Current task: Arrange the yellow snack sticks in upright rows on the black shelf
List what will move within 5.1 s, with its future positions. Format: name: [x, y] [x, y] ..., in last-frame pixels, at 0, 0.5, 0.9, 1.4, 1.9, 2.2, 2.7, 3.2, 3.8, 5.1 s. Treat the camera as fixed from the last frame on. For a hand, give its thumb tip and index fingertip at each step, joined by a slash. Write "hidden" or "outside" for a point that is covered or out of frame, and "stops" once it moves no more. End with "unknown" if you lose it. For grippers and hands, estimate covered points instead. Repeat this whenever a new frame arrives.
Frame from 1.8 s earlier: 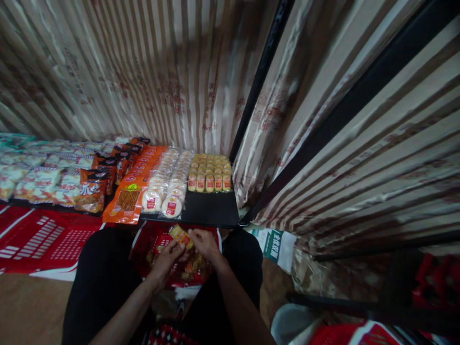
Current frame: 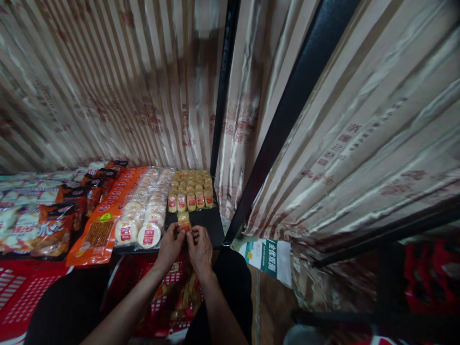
yellow snack stick packet: [184, 223] [180, 219] [176, 211] [173, 207] [172, 207] [171, 206] [172, 208] stops
right hand: [191, 233]/[191, 231] [186, 228]/[185, 228] [182, 219]/[181, 220] [181, 216]/[178, 217] [180, 215]/[174, 215] [180, 215]/[173, 215] [180, 215]/[174, 214] [188, 211]/[184, 208] [189, 179]/[192, 174] [191, 173]/[194, 170]

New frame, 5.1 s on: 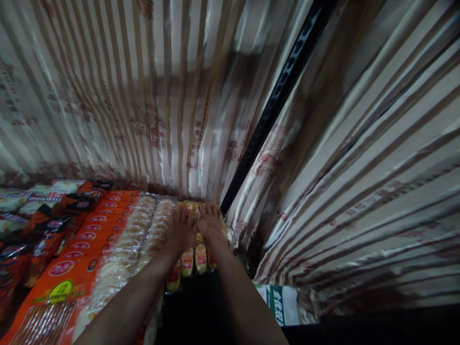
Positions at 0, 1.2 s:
left hand: [196, 225]/[192, 212] [199, 237]/[195, 221]
right hand: [198, 212]/[201, 205] [211, 223]/[214, 215]

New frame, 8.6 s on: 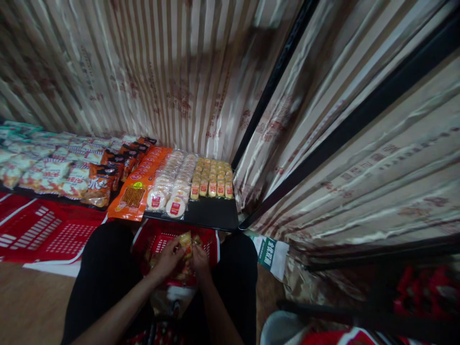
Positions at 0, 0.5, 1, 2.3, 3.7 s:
yellow snack stick packet: [186, 243] [191, 235] [200, 221] [206, 199] [204, 192]
left hand: [186, 247]/[186, 246] [191, 240]/[190, 237] [196, 227]/[196, 221] [203, 206]/[203, 199] [204, 206]/[207, 199]
right hand: [192, 240]/[186, 249] [197, 242]/[192, 240] [204, 231]/[202, 224] [210, 205]/[208, 203] [208, 199]/[207, 199]

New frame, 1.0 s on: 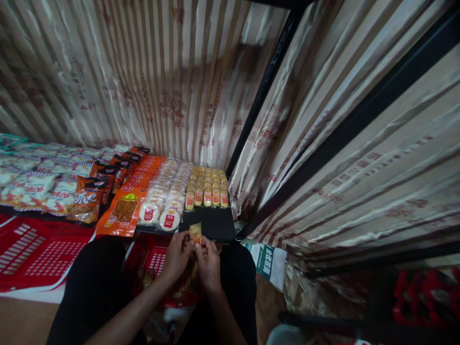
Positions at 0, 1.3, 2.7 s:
yellow snack stick packet: [195, 234] [201, 209] [199, 202]
left hand: [191, 241]/[191, 234] [198, 217]/[198, 209] [199, 217]/[202, 209]
right hand: [199, 244]/[198, 237] [205, 215]/[203, 213] [204, 210]/[202, 209]

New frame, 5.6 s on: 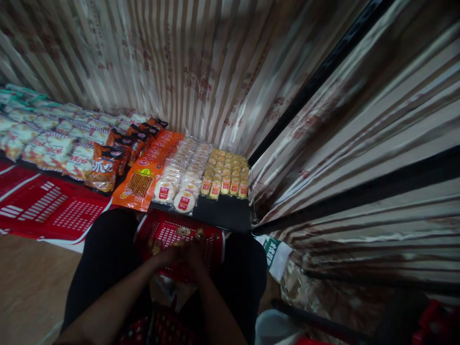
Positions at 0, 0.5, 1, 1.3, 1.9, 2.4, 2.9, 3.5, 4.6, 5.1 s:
yellow snack stick packet: hidden [183, 244] [184, 248] [184, 249] [185, 248] [184, 248] [185, 251] [205, 234] [231, 194] [228, 190]

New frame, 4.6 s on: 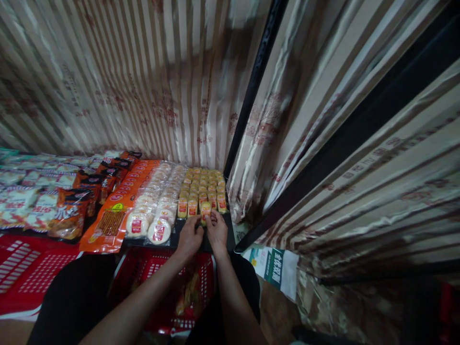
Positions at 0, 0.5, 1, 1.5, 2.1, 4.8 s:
left hand: [199, 229]/[203, 216] [198, 228]/[203, 216] [196, 234]/[204, 221] [200, 232]/[203, 216] [201, 231]/[202, 216] [170, 283]/[173, 283]
right hand: [208, 215]/[208, 210] [206, 212]/[207, 208] [206, 211]/[207, 207] [206, 212]/[206, 209] [206, 212]/[206, 209] [164, 290]/[163, 275]

